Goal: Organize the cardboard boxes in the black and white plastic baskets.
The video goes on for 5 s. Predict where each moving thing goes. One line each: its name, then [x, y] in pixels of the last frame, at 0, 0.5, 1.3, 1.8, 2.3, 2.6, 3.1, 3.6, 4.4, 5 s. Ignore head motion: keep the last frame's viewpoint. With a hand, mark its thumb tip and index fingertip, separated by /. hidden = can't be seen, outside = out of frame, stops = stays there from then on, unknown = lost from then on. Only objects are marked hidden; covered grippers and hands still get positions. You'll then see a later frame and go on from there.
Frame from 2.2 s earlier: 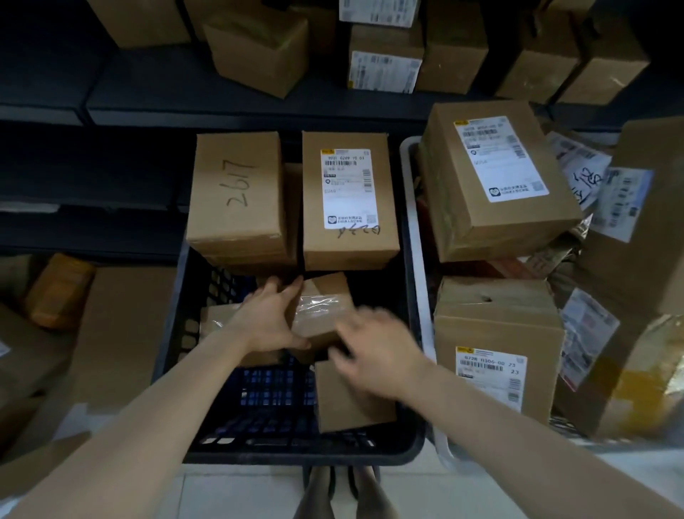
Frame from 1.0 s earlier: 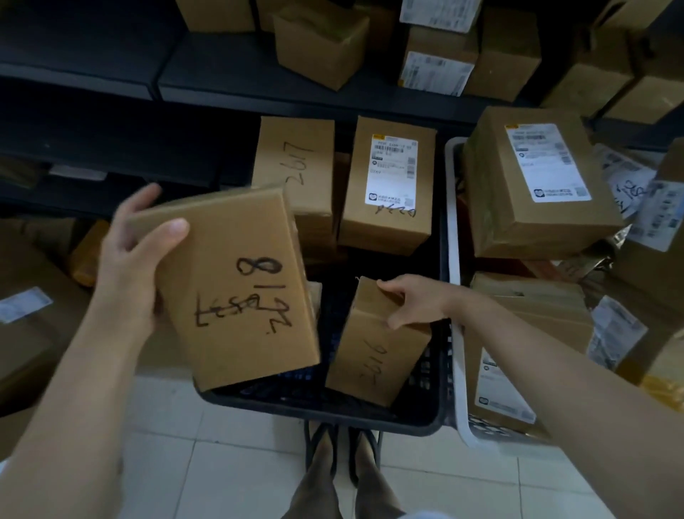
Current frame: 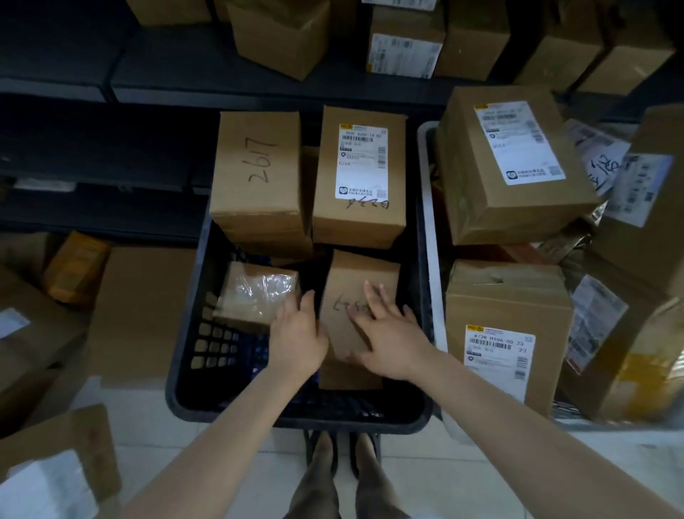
cardboard box marked 2618: [358, 305] [367, 339] stops
cardboard box marked 2613: [256, 296] [260, 304] [285, 320] [275, 329] [266, 346] [266, 346] [266, 346] [266, 346] hidden hidden
cardboard box marked 2617: [258, 171] [258, 171] [258, 171] [258, 171] [258, 171] [268, 172] [260, 335] [257, 333] [255, 322] [255, 322]
cardboard box with white label and scribbled number: [360, 174] [360, 174] [360, 174] [360, 174] [360, 174] [360, 174] [360, 174] [360, 174] [327, 100] [276, 157]
cardboard box marked 2615: hidden hidden hidden hidden hidden hidden hidden hidden [314, 215] [357, 184]
left hand: [321, 325]/[312, 288] [284, 329]/[255, 263] [274, 401]/[246, 351] [304, 360]/[299, 304] [311, 183]/[225, 134] [314, 211]/[257, 157] [313, 360]/[245, 300] [297, 324]/[273, 305] [251, 142]/[254, 130] [327, 179]/[258, 129]
right hand: [349, 351]/[353, 301] [357, 367]/[356, 334] [360, 324]/[364, 311] [356, 318]/[359, 307] [356, 225]/[351, 227] [358, 262]/[353, 261] [398, 247]/[392, 237] [377, 205]/[415, 184] [289, 103]/[374, 60] [371, 217]/[373, 177]

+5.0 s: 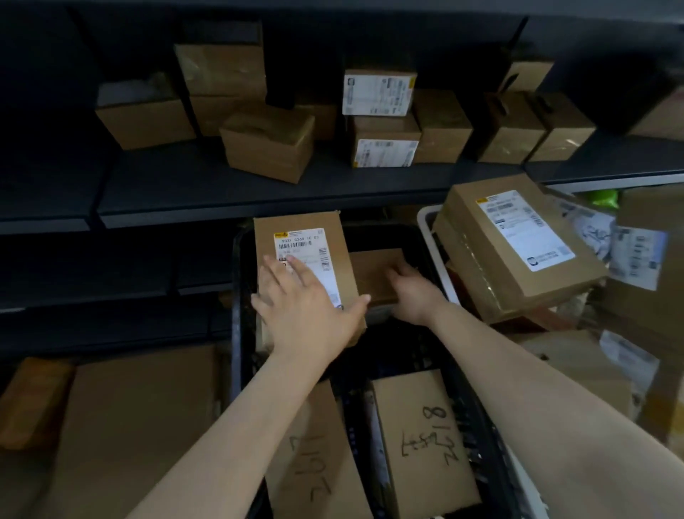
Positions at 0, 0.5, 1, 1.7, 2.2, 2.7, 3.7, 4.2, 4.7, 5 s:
cardboard box marked 2617: [317, 460] [317, 460] [317, 460] [317, 460] [317, 460] [317, 460] [317, 460] [301, 471] stops
cardboard box with white label and scribbled number: [307, 276] [297, 280] [295, 260] [382, 297] [368, 364] [368, 364] hidden hidden hidden hidden
cardboard box marked 2615: [379, 280] [383, 286] [436, 243] [628, 99] [387, 290] [372, 290] [381, 298] [385, 293] [386, 299] [386, 299]
left hand: [365, 292]/[284, 252] [360, 297]/[293, 244] [362, 279]/[294, 220] [432, 304]/[386, 269] [294, 330]/[285, 299] [321, 356]/[319, 291] [301, 364]/[289, 327] [349, 462]/[299, 396] [297, 352]/[302, 291] [301, 346]/[296, 293]
right hand: [394, 307]/[385, 266] [382, 316]/[357, 248] [422, 230]/[401, 153] [558, 164]/[618, 17] [414, 355]/[403, 333] [357, 355]/[341, 307] [356, 396]/[342, 379] [363, 382]/[343, 361] [337, 298]/[341, 319] [329, 299]/[333, 323]

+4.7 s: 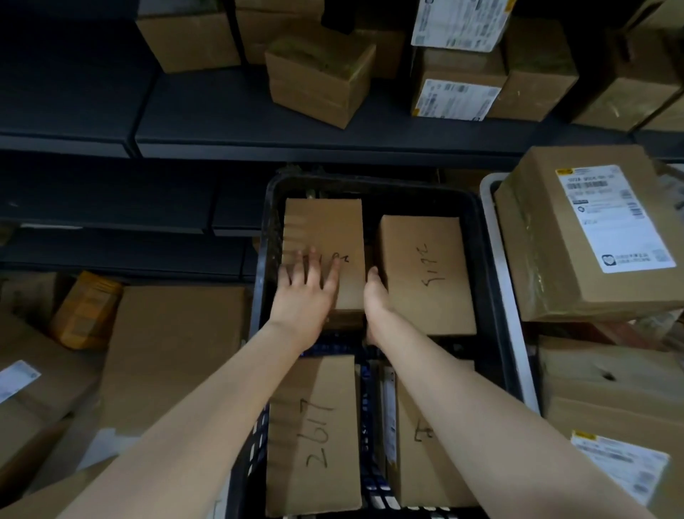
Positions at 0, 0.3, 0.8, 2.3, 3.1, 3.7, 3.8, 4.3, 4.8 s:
wide cardboard box with white label numbered 23: [615, 423] [615, 423] [615, 423] [615, 423] [615, 423] [615, 423] [615, 423] [617, 450] [635, 449]
left hand: [320, 314]/[334, 252] [325, 310]/[327, 253] [318, 314]/[328, 268] [306, 322]/[323, 271] [329, 375]/[323, 322] [351, 484]/[342, 413] [418, 476]/[404, 402] outside/[620, 429] outside/[633, 390]
right hand: [371, 265]/[372, 287] [362, 264]/[363, 289] [348, 255]/[358, 266] [368, 228]/[352, 251] [387, 336]/[386, 297] [452, 499]/[448, 430] [530, 514]/[517, 443] outside outside

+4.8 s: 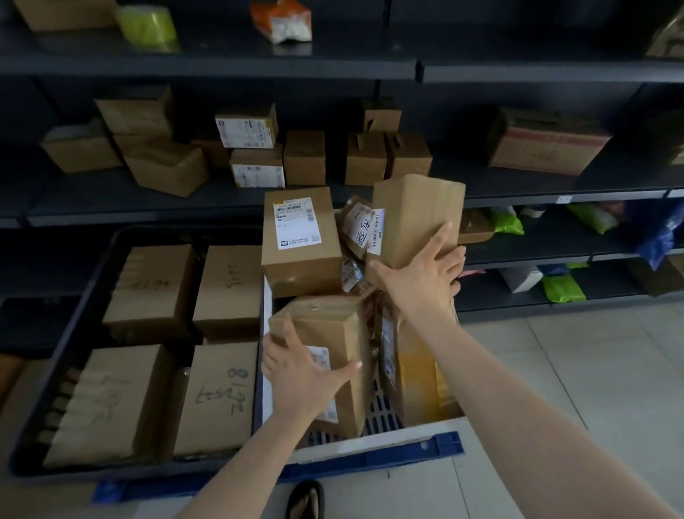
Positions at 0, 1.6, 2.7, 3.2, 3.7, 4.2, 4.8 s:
wide cardboard box with white label numbered 23: [323, 364] [258, 416] [207, 420] stops
taped cardboard box with blue and white label: [417, 225] [253, 330] [179, 342] stops
cardboard box with yellow tape: [417, 364] [417, 364] [417, 364] [417, 364] [417, 364] [417, 364] [400, 355]
small cardboard box labeled 202A B159: hidden [372, 343] [348, 362] [326, 386] [334, 367] [335, 397] [255, 251]
left hand: [364, 359]/[286, 311] [259, 348]/[248, 324] [156, 311]/[112, 288] [268, 346]/[228, 299] [346, 397]/[295, 285] [338, 394]/[329, 369] [276, 257]/[213, 227]
right hand: [370, 259]/[450, 222] [296, 328]/[287, 308] [324, 355]/[342, 370] [324, 383]/[342, 373] [369, 361]/[354, 343] [377, 341]/[369, 352] [392, 341]/[431, 298]

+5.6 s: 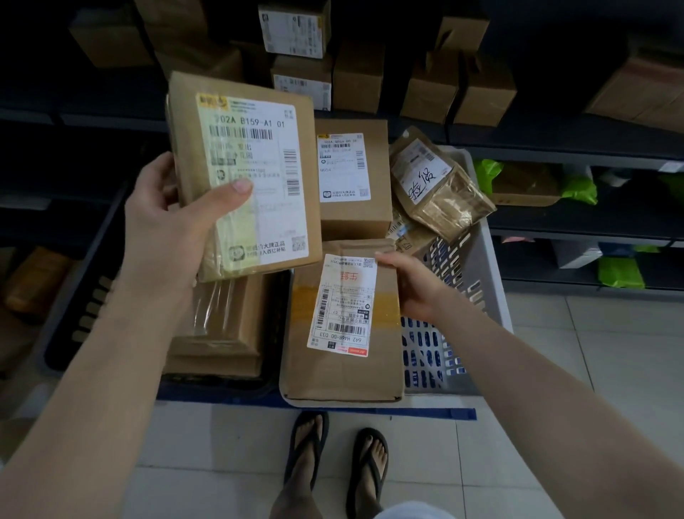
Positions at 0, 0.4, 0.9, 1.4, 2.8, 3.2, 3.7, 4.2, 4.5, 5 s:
wide cardboard box with white label numbered 23: [219, 362] [219, 362] [219, 362] [219, 362] [219, 362] [219, 362] [219, 362] [219, 362] [219, 362] [228, 298]
taped cardboard box with blue and white label: [214, 316] [214, 316] [214, 316] [214, 316] [214, 316] [263, 268] [467, 352] [427, 334] [425, 339] [423, 344]
cardboard box with yellow tape: [344, 323] [364, 326] [351, 328] [348, 339] [364, 299] stops
small cardboard box labeled 202A B159: [246, 177] [261, 183] [246, 183] [252, 189] [343, 345] stops
left hand: [251, 183]/[200, 151] [266, 189]/[226, 162] [245, 190]/[218, 166] [252, 196]/[216, 171] [188, 253]/[122, 244] [232, 270]/[242, 251] [442, 328]/[438, 332] [412, 343]/[417, 345] [276, 271]/[238, 238] [284, 321]/[186, 282]
right hand: [366, 262]/[362, 264] [395, 270]/[376, 272] [368, 271]/[374, 272] [345, 372]/[356, 322] [362, 288]/[363, 298] [279, 286]/[297, 248] [475, 345]/[465, 340] [453, 356]/[451, 341] [422, 359]/[413, 328] [415, 356]/[419, 340]

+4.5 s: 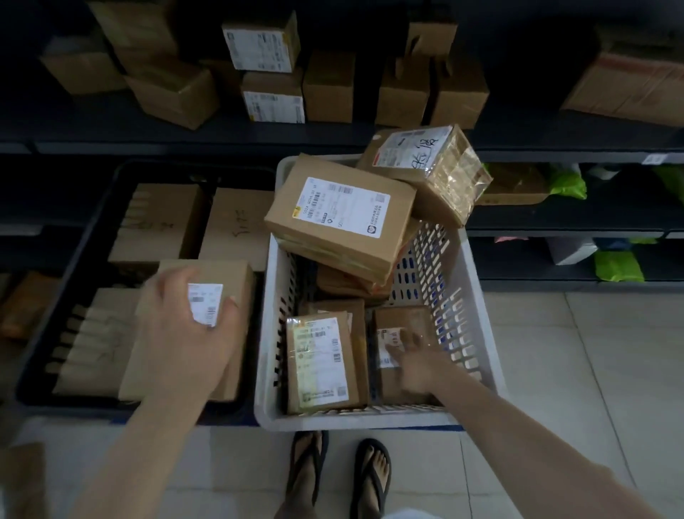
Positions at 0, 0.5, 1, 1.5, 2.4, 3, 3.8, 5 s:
wide cardboard box with white label numbered 23: [195, 330] [191, 325] [351, 342] [438, 340] [421, 335] [425, 331] [423, 340] [402, 308]
large cardboard box with white shipping label: [341, 217] [341, 217] [341, 217] [341, 217] [341, 217] [341, 217] [341, 217] [315, 291]
taped cardboard box with blue and white label: [404, 351] [401, 357] [440, 399] hidden hidden hidden hidden hidden
left hand: [232, 297]/[191, 265] [251, 344]/[149, 311] [413, 377]/[318, 282] [440, 365]/[421, 305] [415, 350]/[396, 311] [409, 348]/[391, 303] [405, 359]/[389, 323] [298, 249]/[277, 228]
right hand: [403, 372]/[394, 339] [396, 369]/[401, 352] [428, 286]/[413, 299] [444, 311]/[484, 270] [429, 308]/[441, 287] [402, 309]/[444, 283] [410, 347]/[434, 314] [364, 334]/[374, 381]

